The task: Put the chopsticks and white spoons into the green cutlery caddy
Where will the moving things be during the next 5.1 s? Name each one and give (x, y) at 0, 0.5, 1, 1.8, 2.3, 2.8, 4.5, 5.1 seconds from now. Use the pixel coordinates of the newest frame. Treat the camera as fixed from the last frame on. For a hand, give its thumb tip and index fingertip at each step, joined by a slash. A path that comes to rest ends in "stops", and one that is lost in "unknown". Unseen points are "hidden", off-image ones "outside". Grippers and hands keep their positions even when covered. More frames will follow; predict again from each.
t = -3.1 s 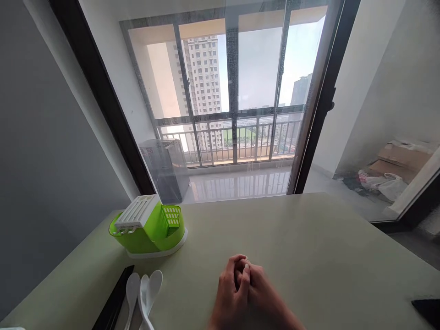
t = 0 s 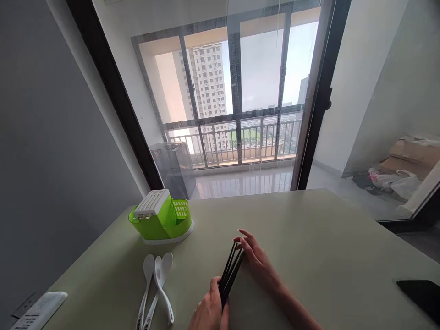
bunch of white spoons: (156, 286) (156, 286) (156, 286) (159, 281) (184, 277) (209, 272) (271, 289) (271, 289)
pair of black chopsticks: (226, 277) (235, 282) (237, 285) (230, 288) stops
pair of black chopsticks: (229, 278) (236, 283) (239, 286) (234, 289) stops
pair of black chopsticks: (232, 279) (238, 284) (240, 287) stops
left hand: (225, 299)/(224, 283) (227, 305)/(230, 279) (228, 304)/(233, 279) (163, 283)/(153, 267) unknown
right hand: (243, 241)/(237, 232) (235, 255)/(230, 244) (233, 260)/(228, 249) (234, 260)/(229, 248) (243, 246)/(240, 240) (250, 238)/(243, 236) (258, 238)/(252, 238) (264, 235)/(260, 235)

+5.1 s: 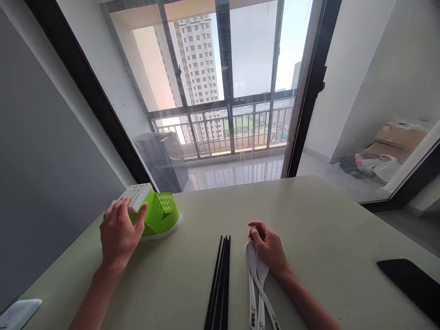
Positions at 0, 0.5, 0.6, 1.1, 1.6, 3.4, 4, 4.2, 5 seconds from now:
green cutlery caddy: (151, 214) (192, 204) (206, 201) (237, 200) (234, 206) stops
pair of black chopsticks: (214, 284) (214, 284) (214, 284) (214, 284) (214, 284) (218, 255) (217, 253) (215, 252) (214, 256)
left hand: (145, 205)/(133, 197) (200, 202)/(193, 193) (216, 202)/(211, 194) (254, 208)/(251, 192) (202, 224)/(203, 226) (222, 265)/(211, 268) (217, 259)/(209, 270) (212, 258)/(212, 259) (211, 260)/(214, 249)
right hand: (251, 227)/(247, 227) (252, 227)/(248, 228) (252, 227)/(248, 228) (260, 223)/(255, 222) (267, 222)/(262, 226) (262, 224)/(257, 231) stops

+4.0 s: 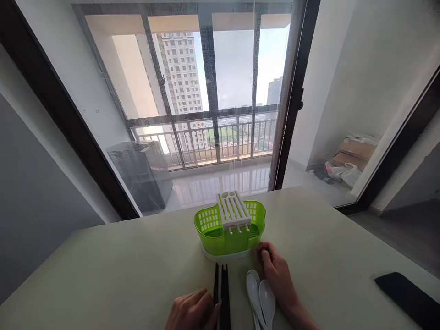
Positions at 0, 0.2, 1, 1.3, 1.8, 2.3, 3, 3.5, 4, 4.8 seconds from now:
pair of black chopsticks: (216, 291) (212, 292) (212, 296) (213, 299) (209, 300) (169, 288) (186, 293) (193, 303) (203, 317) (215, 295)
left hand: (215, 300)/(207, 318) (210, 300)/(210, 302) (208, 302)/(211, 287) (206, 311)/(213, 295) (206, 305)/(208, 297) (184, 278)/(181, 279) (199, 293)/(204, 292) unknown
right hand: (261, 249)/(256, 256) (262, 249)/(257, 255) (262, 250)/(257, 255) (262, 250)/(257, 255) (262, 250)/(257, 256) (261, 250)/(257, 257) (262, 251)/(258, 256) (239, 294)/(222, 278) (199, 324)/(209, 329) (196, 287)/(206, 306)

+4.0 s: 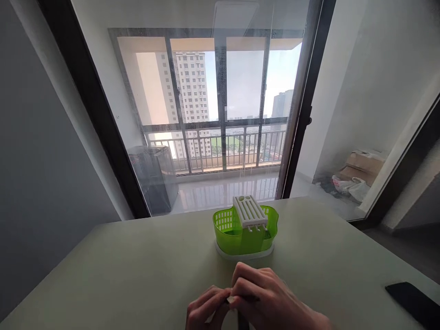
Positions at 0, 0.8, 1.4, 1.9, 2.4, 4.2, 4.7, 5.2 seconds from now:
pair of black chopsticks: (228, 301) (236, 285) (243, 198) (227, 212) (230, 212) (227, 213) stops
pair of black chopsticks: (241, 321) (241, 321) (241, 321) (241, 321) (241, 321) (244, 308) (239, 307) (237, 311)
left hand: (231, 302)/(237, 305) (238, 300)/(244, 306) (233, 292)/(244, 311) (233, 291)/(243, 314) (236, 294)/(244, 313) (234, 301)/(236, 311) (233, 292)/(234, 294) (232, 291)/(233, 295)
right hand: (233, 296)/(238, 307) (227, 268)/(235, 286) (259, 163)/(258, 182) (224, 186)/(227, 199) (227, 188)/(228, 187) (244, 310)/(257, 323) (237, 317)/(246, 327) unknown

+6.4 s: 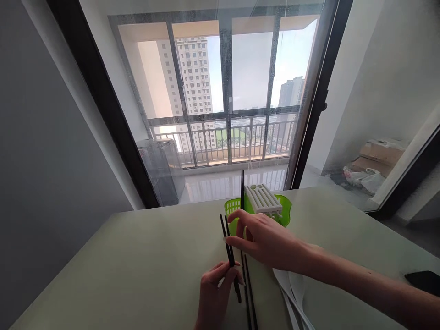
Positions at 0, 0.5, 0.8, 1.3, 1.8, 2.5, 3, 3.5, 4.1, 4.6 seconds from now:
pair of black chopsticks: (230, 258) (238, 254) (243, 258) (248, 184) (243, 200) (244, 195) stops
pair of black chopsticks: (247, 289) (247, 289) (247, 289) (247, 289) (247, 289) (247, 285) (244, 271) (226, 273) (231, 269) (245, 231)
left hand: (237, 267)/(243, 275) (242, 268)/(246, 272) (246, 274)/(251, 276) (245, 273)/(248, 281) (245, 273)/(248, 289) (252, 298)/(243, 289) (245, 289)/(247, 281) (245, 282)/(247, 278) (237, 276)/(238, 275) (236, 272)/(236, 273)
right hand: (226, 238)/(227, 226) (233, 237)/(234, 244) (242, 238)/(243, 245) (255, 153)/(257, 161) (235, 178)/(238, 184) (233, 203)/(226, 201) (248, 234)/(239, 234) (256, 261)/(248, 265) (261, 251)/(256, 256) (262, 244)/(257, 251)

